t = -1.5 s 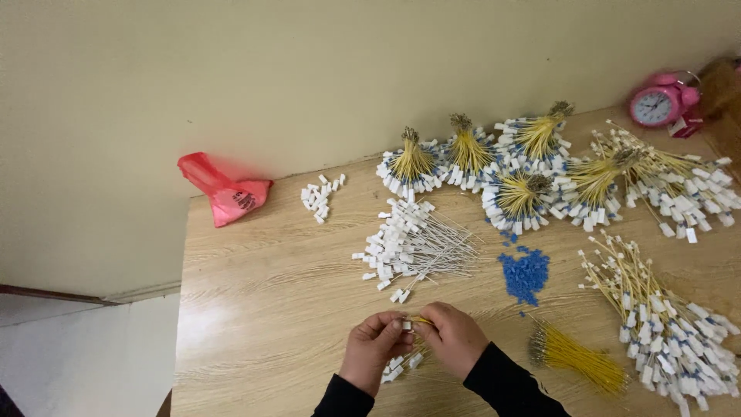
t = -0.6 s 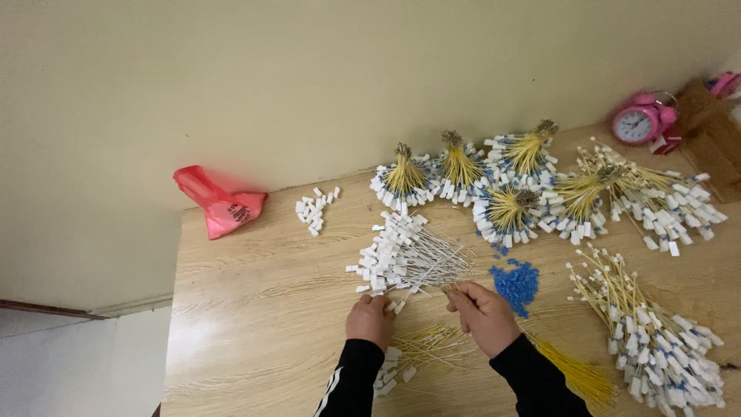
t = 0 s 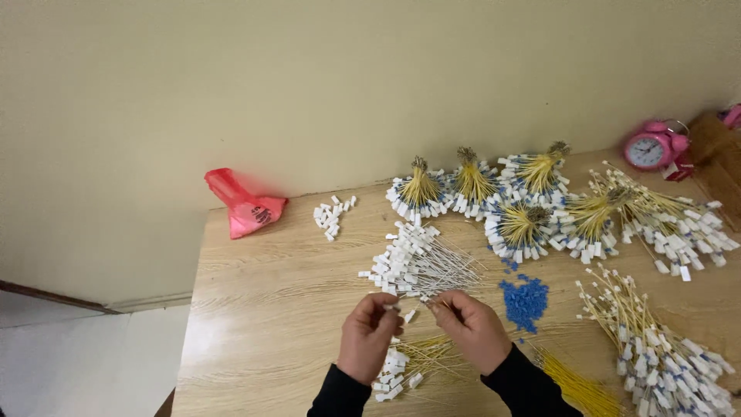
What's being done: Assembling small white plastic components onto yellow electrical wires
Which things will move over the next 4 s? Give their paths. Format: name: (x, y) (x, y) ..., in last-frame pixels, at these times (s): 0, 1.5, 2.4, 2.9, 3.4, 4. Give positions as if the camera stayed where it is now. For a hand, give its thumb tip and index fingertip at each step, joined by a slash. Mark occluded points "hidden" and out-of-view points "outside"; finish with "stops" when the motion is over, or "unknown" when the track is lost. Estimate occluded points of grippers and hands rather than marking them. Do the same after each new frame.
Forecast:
small bunch of yellow wires: (441, 306) (441, 309) (440, 309) (441, 307) (437, 292) (464, 302)
white connector with wire: (391, 306) (416, 308) (414, 313) (416, 312) (414, 301) hidden
left hand: (395, 313)/(398, 304) (408, 312)/(412, 305) (404, 308)/(410, 304) (407, 307)/(413, 303) (406, 300)/(409, 297) (414, 321)/(403, 314)
right hand: (435, 309)/(431, 312) (428, 313)/(423, 315) (430, 313)/(432, 312) (430, 309)/(439, 318) (428, 290)/(430, 301) (458, 302)/(451, 306)

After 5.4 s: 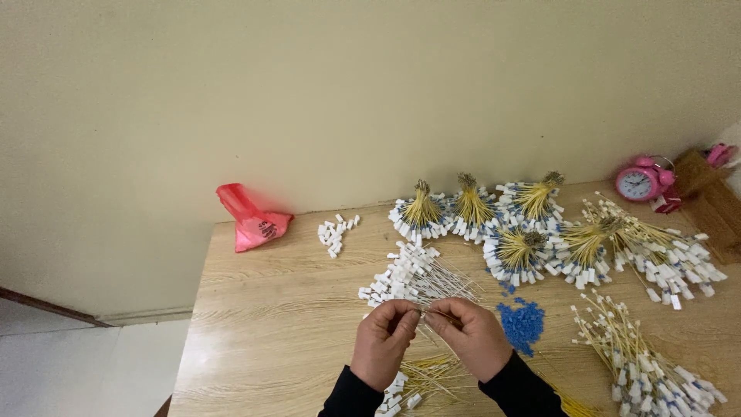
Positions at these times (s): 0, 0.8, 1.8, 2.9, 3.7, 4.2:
small bunch of yellow wires: (443, 315) (450, 311) (442, 318) (483, 306) (461, 316) (442, 317)
white connector with wire: (418, 313) (408, 307) (413, 317) (400, 344) (400, 344) hidden
white connector with wire: hidden hidden hidden hidden (382, 288) (410, 312)
left hand: (416, 314)/(419, 316) (404, 310)/(402, 297) (409, 321)/(411, 308) (388, 322)/(387, 312) (382, 300)/(385, 296) (408, 317)/(408, 309)
right hand: (428, 318)/(428, 312) (433, 313)/(431, 315) (432, 318)/(432, 324) (480, 311)/(474, 310) (452, 318)/(447, 319) (428, 319)/(426, 323)

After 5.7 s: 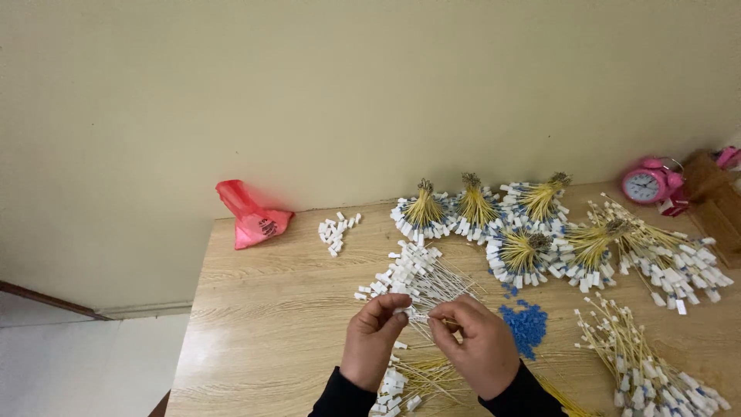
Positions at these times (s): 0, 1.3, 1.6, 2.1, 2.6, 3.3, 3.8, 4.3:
white connector with wire: (404, 312) (408, 322) (413, 320) (414, 322) (396, 342) stops
white connector with wire: hidden hidden hidden hidden hidden (380, 331) (372, 304) (407, 305)
left hand: (407, 316)/(408, 302) (411, 329)/(410, 316) (419, 328)/(418, 312) (417, 330)/(416, 315) (389, 343)/(398, 335) (382, 335)/(376, 325) (380, 305)/(374, 301) (401, 310)/(412, 298)
right hand: (435, 322)/(432, 316) (433, 324)/(430, 321) (431, 323)/(428, 314) (431, 321)/(442, 333) (460, 303)/(449, 308) (449, 322)/(445, 324) (438, 319)/(434, 319) (437, 310)/(437, 310)

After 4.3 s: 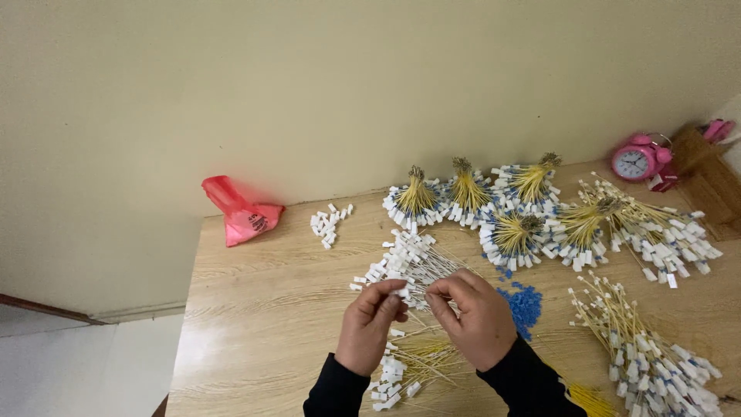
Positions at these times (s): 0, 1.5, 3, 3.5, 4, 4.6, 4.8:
white connector with wire: (401, 292) (411, 304) (396, 332) (396, 332) (396, 332) (396, 332) hidden
white connector with wire: hidden hidden (380, 317) (369, 314) (376, 306) (389, 302) (408, 300)
small bunch of yellow wires: hidden hidden (540, 367) (560, 337) (546, 303) (497, 289) (454, 285)
left hand: (395, 297)/(405, 285) (407, 305)/(416, 297) (381, 322)/(380, 312) (375, 318)/(373, 310) (374, 312)/(379, 302) (386, 308)/(392, 299) (404, 304)/(410, 296)
right hand: (431, 295)/(431, 295) (427, 304)/(427, 308) (535, 372)/(548, 374) (562, 339)/(565, 342) (545, 310)/(540, 319) (488, 295)/(501, 311) (444, 292)/(454, 302)

